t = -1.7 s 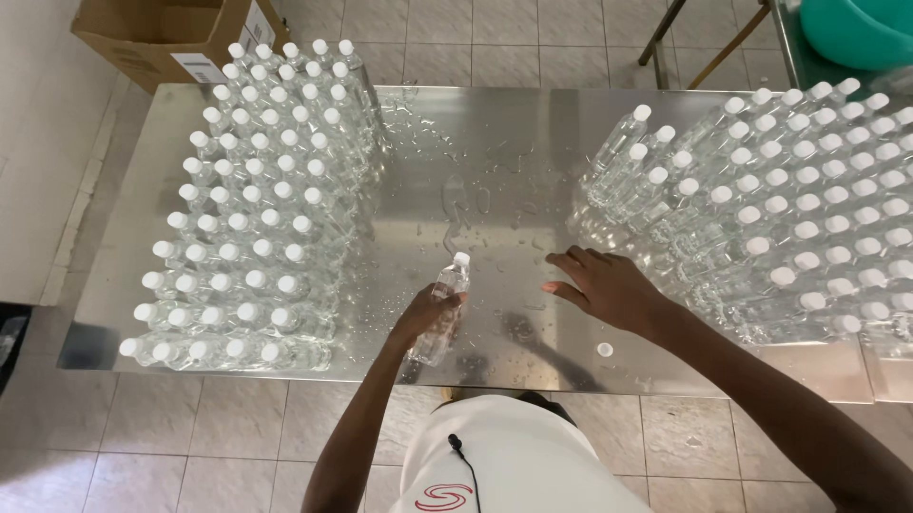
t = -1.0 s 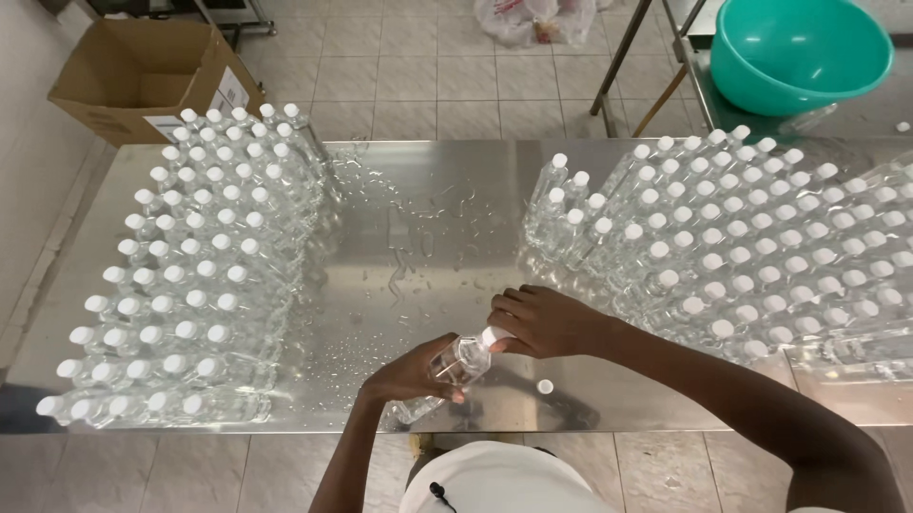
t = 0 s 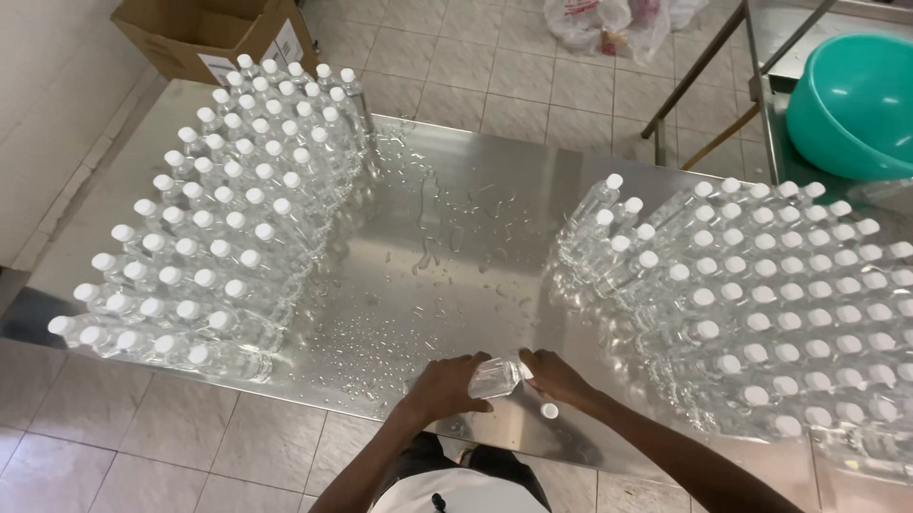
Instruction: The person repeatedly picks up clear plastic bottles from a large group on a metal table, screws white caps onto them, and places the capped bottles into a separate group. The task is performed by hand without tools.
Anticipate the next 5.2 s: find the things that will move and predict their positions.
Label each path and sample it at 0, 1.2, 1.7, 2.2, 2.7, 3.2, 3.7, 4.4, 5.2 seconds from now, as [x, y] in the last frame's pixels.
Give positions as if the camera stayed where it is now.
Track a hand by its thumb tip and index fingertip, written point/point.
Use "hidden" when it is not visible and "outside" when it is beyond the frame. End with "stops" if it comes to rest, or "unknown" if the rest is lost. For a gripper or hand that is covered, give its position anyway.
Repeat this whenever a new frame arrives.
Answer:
clear plastic bottle with white cap: [482, 382] [444, 385] [455, 391] [414, 325] [395, 169] [377, 123] stops
left hand: [493, 412]/[491, 358] [445, 408]/[464, 366] [458, 413]/[471, 366] [430, 345]/[431, 301] [368, 338]/[372, 320] [383, 367]/[383, 351] [393, 363]/[396, 351] [397, 364]/[401, 359] [404, 371]/[409, 353]
right hand: [522, 353]/[538, 376] [486, 374]/[491, 402] [498, 367]/[507, 396] [453, 308]/[452, 312] [399, 153]/[409, 144] [381, 103]/[388, 98] [377, 101]/[377, 89] [372, 95]/[382, 83] [605, 207]/[625, 199]

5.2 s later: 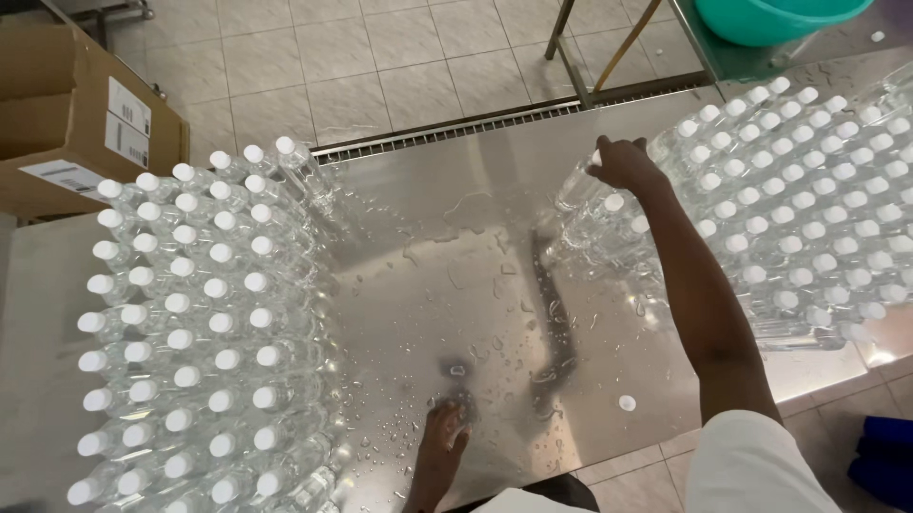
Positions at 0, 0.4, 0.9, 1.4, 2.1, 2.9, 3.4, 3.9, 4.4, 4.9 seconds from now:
clear plastic bottle with white cap: [579, 185] [516, 270] [552, 458] [602, 437] [623, 440] [581, 440] [593, 439] [556, 443] [484, 386] [393, 314]
left hand: [466, 429]/[457, 404] [505, 394]/[483, 364] [562, 459]/[531, 403] [589, 446]/[579, 402] [603, 450]/[595, 403] [572, 448]/[564, 411] [591, 472]/[580, 428] [559, 479]/[550, 435] [475, 410]/[484, 375] [435, 336]/[368, 310]
right hand: [585, 171]/[599, 154] [530, 260]/[525, 243] [581, 462]/[545, 418] [621, 413]/[638, 406] [656, 422]/[671, 425] [607, 396]/[633, 413] [607, 390]/[617, 400] [576, 421]/[571, 401] [514, 364]/[529, 390] [381, 286]/[390, 270]

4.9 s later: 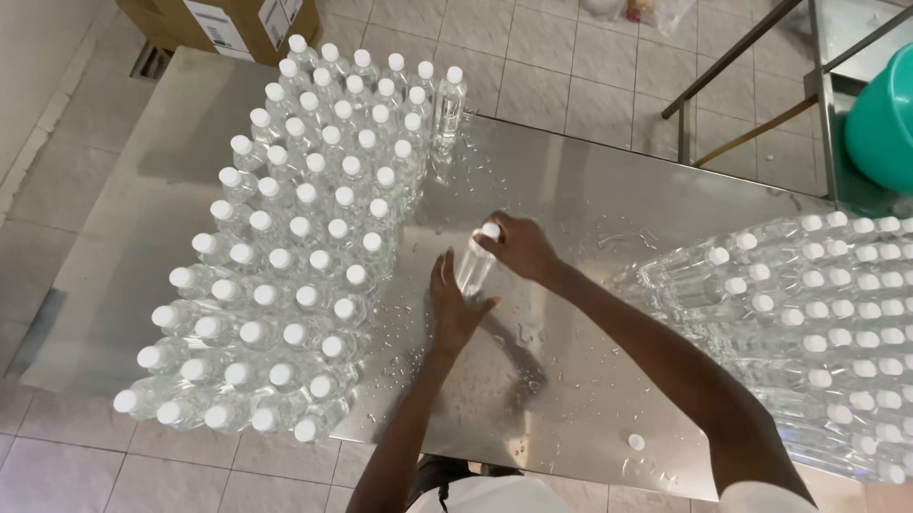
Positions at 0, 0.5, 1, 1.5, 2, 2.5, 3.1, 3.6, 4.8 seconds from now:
clear plastic bottle with white cap: [476, 262] [445, 142] [451, 135] stops
clear plastic bottle with white cap: [679, 271] [679, 271] [679, 271] [677, 271] [645, 340] [593, 412] [562, 406] [590, 404] [573, 417]
left hand: [499, 300]/[451, 251] [434, 402]/[430, 382] [454, 382]/[453, 365] [500, 391]/[496, 372] [598, 422]/[571, 381] [617, 413]/[588, 393] [582, 405]/[558, 390] [627, 431]/[576, 375] [560, 426]/[559, 381]
right hand: [478, 233]/[487, 225] [444, 118]/[454, 107] [513, 234]/[502, 226] [695, 257]/[702, 236] [655, 339]/[653, 322] [667, 377]/[648, 352] [679, 430]/[661, 419] [663, 434]/[645, 409] [610, 383]/[634, 420]

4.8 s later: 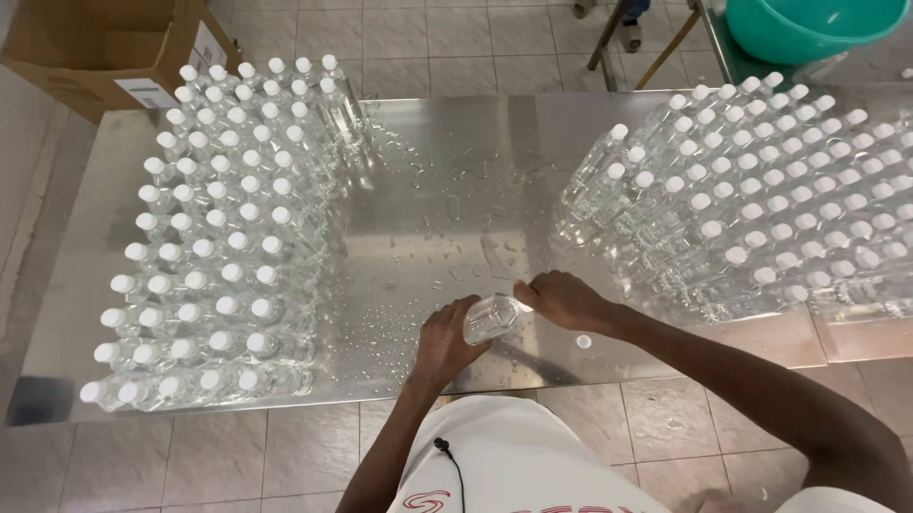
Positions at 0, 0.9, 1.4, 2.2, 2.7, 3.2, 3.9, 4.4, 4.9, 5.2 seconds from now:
clear plastic bottle with white cap: [486, 321] [510, 327] [516, 364] [466, 296] [364, 187] [342, 149] stops
clear plastic bottle with white cap: [593, 162] [593, 162] [593, 162] [593, 162] [593, 162] [593, 162] [593, 165] [595, 148] [567, 275] [588, 304]
left hand: [489, 338]/[477, 298] [511, 349]/[496, 315] [510, 395]/[524, 363] [476, 320]/[453, 281] [399, 384]/[381, 363] [414, 377]/[396, 355] [423, 355]/[414, 335] [456, 401]/[441, 377] [568, 318]/[504, 265] [608, 321]/[573, 295]
right hand: [512, 283]/[546, 311] [532, 284]/[558, 316] [544, 347]/[557, 343] [486, 279]/[484, 271] [365, 163]/[370, 151] [334, 125]/[341, 111] [608, 150]/[612, 136] [592, 145]/[585, 134] [581, 245]/[560, 224] [604, 263]/[578, 236]

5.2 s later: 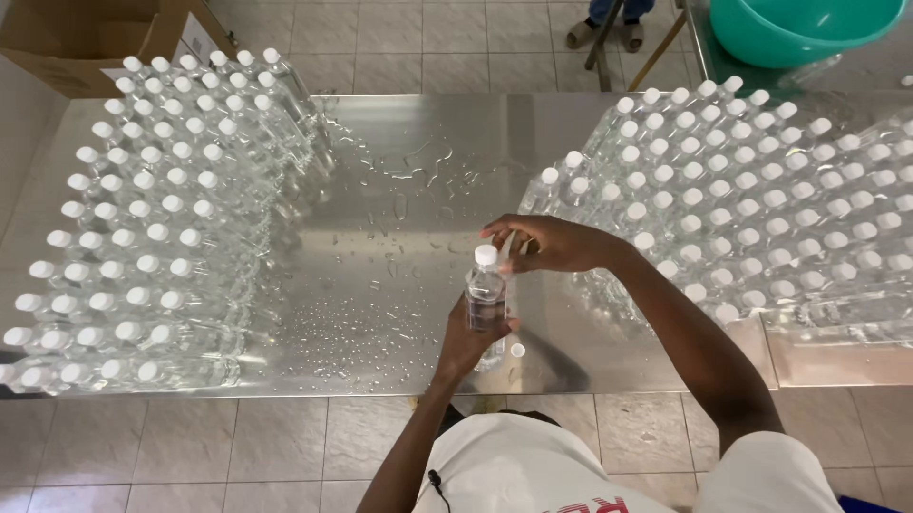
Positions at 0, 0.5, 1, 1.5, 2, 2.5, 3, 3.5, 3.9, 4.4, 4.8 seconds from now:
clear plastic bottle with white cap: [486, 306] [504, 333] [486, 340] [451, 352] [417, 375] [379, 379] [388, 352] [340, 396] [361, 361] [324, 290] [297, 205]
left hand: [520, 325]/[494, 297] [516, 362]/[500, 318] [493, 363]/[478, 312] [465, 378]/[458, 329] [429, 410]/[449, 364] [388, 417]/[426, 370] [397, 387]/[399, 351] [344, 435]/[380, 394] [367, 397]/[368, 360] [353, 314]/[324, 279] [320, 330]/[289, 296]
right hand: [504, 265]/[487, 235] [532, 309]/[523, 292] [516, 311]/[543, 308] [491, 327]/[502, 319] [467, 343]/[485, 340] [427, 383]/[441, 342] [437, 305]/[461, 331] [383, 405]/[395, 360] [404, 316]/[420, 332] [338, 269]/[343, 264] [293, 193]/[306, 181]

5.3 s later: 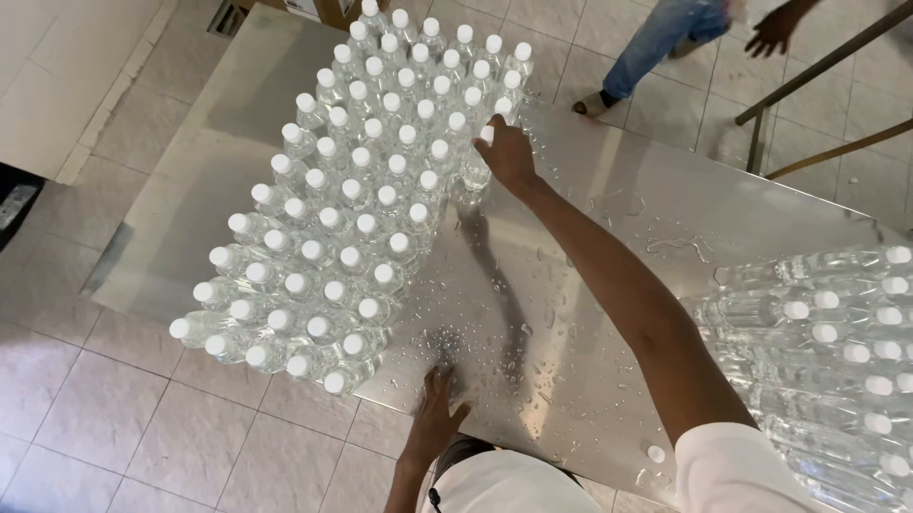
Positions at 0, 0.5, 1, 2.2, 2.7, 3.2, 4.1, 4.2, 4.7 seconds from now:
clear plastic bottle with white cap: [747, 312] [747, 312] [747, 312] [684, 399] outside [756, 507] [637, 481] [618, 487] [574, 433]
left hand: [469, 404]/[454, 364] [475, 399]/[462, 361] [604, 374]/[582, 318] [667, 388]/[654, 353] [712, 502]/[702, 431] [717, 510]/[705, 441] [608, 499]/[624, 445] [595, 509]/[619, 458] [568, 463]/[567, 409]
right hand: [473, 139]/[489, 128] [523, 254]/[531, 222] [672, 453]/[671, 436] [754, 496]/[736, 472] [795, 492]/[783, 459] [764, 459]/[763, 485] [643, 460]/[651, 423] [628, 482]/[640, 439] [593, 399]/[603, 418]

